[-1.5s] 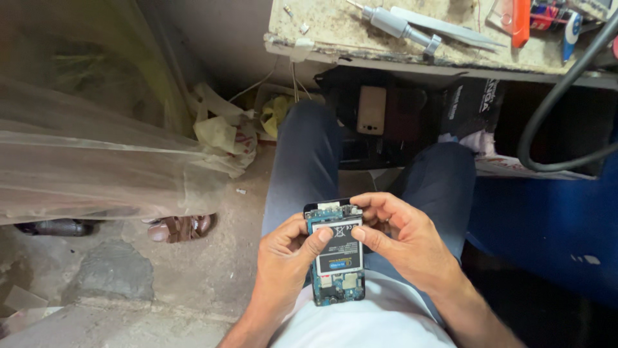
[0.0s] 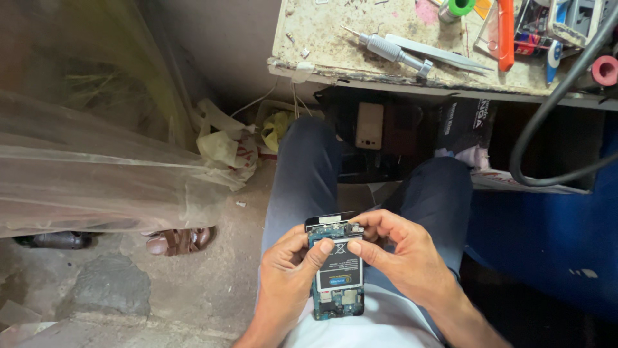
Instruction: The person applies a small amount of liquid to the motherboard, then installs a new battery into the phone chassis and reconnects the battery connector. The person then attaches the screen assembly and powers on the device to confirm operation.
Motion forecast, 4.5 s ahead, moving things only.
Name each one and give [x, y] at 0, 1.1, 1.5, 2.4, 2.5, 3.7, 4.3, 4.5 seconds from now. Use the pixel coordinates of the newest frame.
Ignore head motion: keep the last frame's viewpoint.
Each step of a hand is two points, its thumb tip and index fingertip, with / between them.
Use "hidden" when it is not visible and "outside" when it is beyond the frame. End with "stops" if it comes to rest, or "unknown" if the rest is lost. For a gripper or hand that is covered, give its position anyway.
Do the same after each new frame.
black and silver phone battery: [339, 264] [340, 264] [347, 272] [362, 273] [364, 273] [391, 178] [338, 255] [335, 261]
left hand: [327, 244]/[336, 237] [314, 233]/[334, 238] [310, 230]/[332, 236] [314, 230]/[333, 239] [314, 231]/[334, 239] [312, 231]/[323, 247] [307, 232]/[329, 240] [306, 232]/[327, 240]
right hand: [353, 246]/[349, 228] [349, 258]/[359, 239] [365, 270]/[360, 260] [380, 244]/[369, 242] [379, 244]/[370, 240] [403, 168]/[401, 138] [348, 246]/[350, 233] [339, 250]/[343, 237]

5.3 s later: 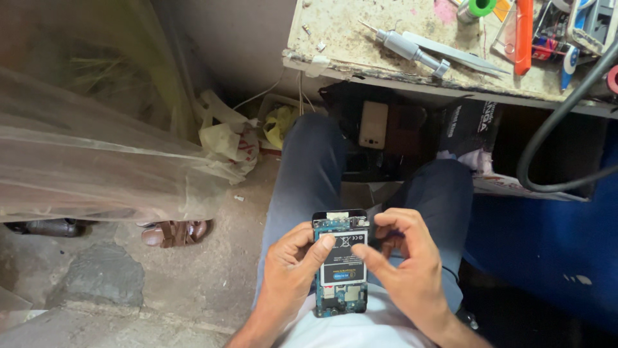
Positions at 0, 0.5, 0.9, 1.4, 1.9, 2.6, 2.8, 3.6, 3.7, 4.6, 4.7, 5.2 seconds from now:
Samsung smartphone with open back: [341, 264] [343, 264] [343, 262] [346, 240] [365, 214] [340, 198] [343, 198] [343, 221] [345, 223] stops
black and silver phone battery: [344, 258] [344, 252] [345, 252] [347, 228] [370, 200] hidden hidden hidden hidden hidden hidden hidden
left hand: [328, 241]/[338, 236] [332, 243]/[335, 228] [333, 245]/[319, 209] [338, 226]/[319, 184] [359, 270]/[344, 188] [336, 182]/[333, 183] [337, 182]/[334, 183] [369, 238]/[346, 178] [371, 241]/[351, 181] [373, 252]/[349, 184] [372, 254]/[347, 181] [370, 255]/[345, 180]
right hand: [358, 250]/[374, 220] [362, 244]/[357, 225] [361, 246]/[354, 229] [363, 217]/[357, 206] [381, 199]/[364, 190] [368, 229]/[355, 218] [370, 226]/[356, 217] [373, 211]/[360, 210] [373, 211]/[361, 214] [377, 217]/[367, 224] stops

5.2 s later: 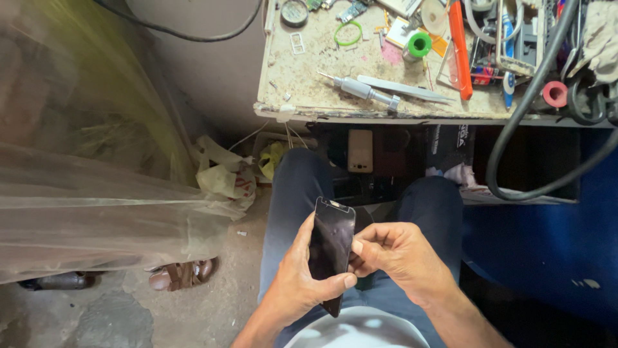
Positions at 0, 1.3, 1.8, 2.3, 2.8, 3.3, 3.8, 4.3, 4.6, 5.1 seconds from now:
Samsung smartphone with open back: [332, 253] [342, 255] [345, 251] [344, 250] [344, 250] [344, 249] [342, 238] [337, 231] [338, 229] [332, 224]
left hand: [351, 282]/[327, 210] [361, 288]/[335, 208] [364, 284]/[336, 203] [363, 282]/[339, 203] [363, 281]/[336, 202] [363, 281]/[335, 201] [366, 274]/[321, 198] [331, 236]/[322, 197] [331, 234]/[321, 196] [325, 222]/[324, 199]
right hand: [358, 244]/[352, 251] [371, 246]/[363, 254] [373, 244]/[365, 250] [374, 241]/[365, 248] [372, 241]/[364, 247] [374, 242]/[366, 248] [379, 240]/[366, 241] [365, 233]/[355, 222] [359, 241]/[350, 230] [354, 237]/[344, 227]

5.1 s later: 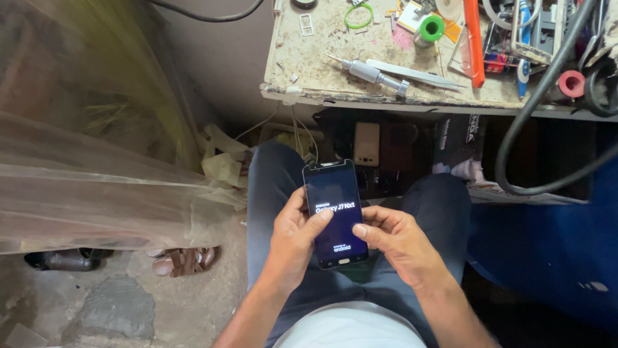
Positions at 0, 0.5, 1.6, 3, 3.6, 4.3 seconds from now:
Samsung smartphone with open back: [335, 214] [329, 206] [276, 213] [283, 218] stops
left hand: [328, 211]/[328, 188] [330, 200]/[341, 173] [242, 197]/[293, 159] [251, 199]/[294, 170] [249, 202]/[294, 164] [249, 207]/[294, 165]
right hand: [357, 228]/[348, 217] [351, 230]/[342, 222] [305, 271]/[309, 253] [305, 277]/[304, 264] [305, 277]/[305, 260] [319, 279]/[343, 255]

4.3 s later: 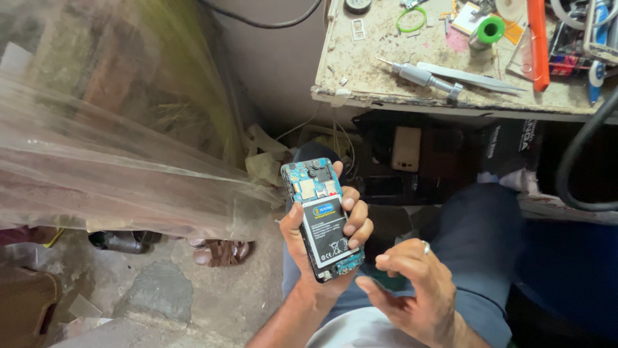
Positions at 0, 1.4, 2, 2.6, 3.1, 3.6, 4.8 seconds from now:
Samsung smartphone with open back: [323, 220] [409, 183] [345, 86] [365, 3] outside [361, 15] outside
silver precision screwdriver: [422, 77] [422, 77] [422, 77] [422, 77] [422, 77] [422, 77] [478, 52]
left hand: [294, 203]/[337, 166] [405, 181]/[437, 158] [308, 49]/[389, 54] outside outside outside outside
right hand: [356, 280]/[383, 258] [440, 205]/[417, 185] [417, 217]/[417, 202] [388, 215]/[390, 205] unknown

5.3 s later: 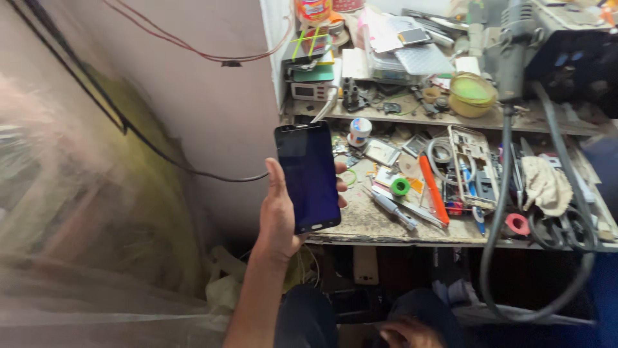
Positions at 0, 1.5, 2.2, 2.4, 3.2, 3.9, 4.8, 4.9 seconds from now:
left hand: [265, 158]/[335, 162] [273, 163]/[337, 161] [276, 163]/[337, 160] stops
right hand: [382, 327]/[383, 319] [387, 308]/[393, 304] [404, 310]/[395, 291] [402, 310]/[393, 291] [399, 312]/[390, 293] [394, 310]/[388, 292] [363, 283]/[363, 279] [364, 285]/[363, 281]

